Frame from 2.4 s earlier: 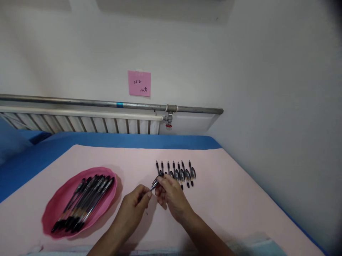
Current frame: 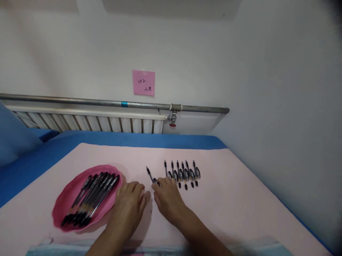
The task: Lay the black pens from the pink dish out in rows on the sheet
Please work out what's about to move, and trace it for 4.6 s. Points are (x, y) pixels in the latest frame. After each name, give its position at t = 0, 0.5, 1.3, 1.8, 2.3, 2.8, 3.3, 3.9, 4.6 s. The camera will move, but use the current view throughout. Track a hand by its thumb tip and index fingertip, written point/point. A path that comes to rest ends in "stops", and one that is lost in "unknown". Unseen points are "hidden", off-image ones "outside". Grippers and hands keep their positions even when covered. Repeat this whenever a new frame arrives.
black pen with clear barrel: (152, 178) (141, 184) (148, 184) (157, 188) (154, 189) (154, 190) (116, 174) (109, 185) hidden
clear and black pen cap: (156, 182) (151, 190) (171, 173) (169, 173) (160, 181) (161, 183) (126, 165) (114, 179) hidden
black pen with clear barrel: (166, 173) (166, 173) (166, 173) (166, 173) (166, 173) (166, 173) (166, 173) (166, 173) (157, 176)
left hand: (144, 191)/(145, 193) (146, 192)/(147, 192) (143, 190)/(147, 190) (151, 193)/(151, 201) (154, 191)/(152, 198) (154, 192)/(153, 202) (121, 176)/(124, 177) (109, 183)/(106, 190) (143, 193)/(144, 193)
right hand: (157, 192)/(153, 191) (154, 191)/(151, 190) (169, 174)/(171, 177) (168, 171)/(172, 175) (156, 182)/(158, 186) (156, 184)/(158, 188) (156, 182)/(155, 184) unknown

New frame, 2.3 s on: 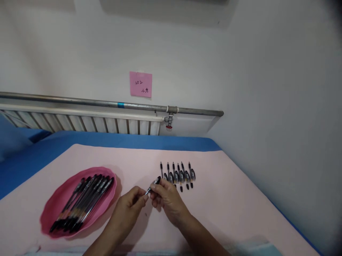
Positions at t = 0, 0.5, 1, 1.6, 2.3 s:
black pen with clear barrel: (148, 192) (149, 193) (112, 177) (103, 187) hidden
clear and black pen cap: (155, 183) (156, 185) (121, 167) (108, 182) hidden
black pen with clear barrel: (162, 173) (162, 173) (162, 173) (162, 173) (152, 178)
left hand: (149, 193)/(147, 201) (148, 195)/(148, 205) (115, 178)/(118, 179) (102, 186)/(99, 193) (138, 195)/(139, 196)

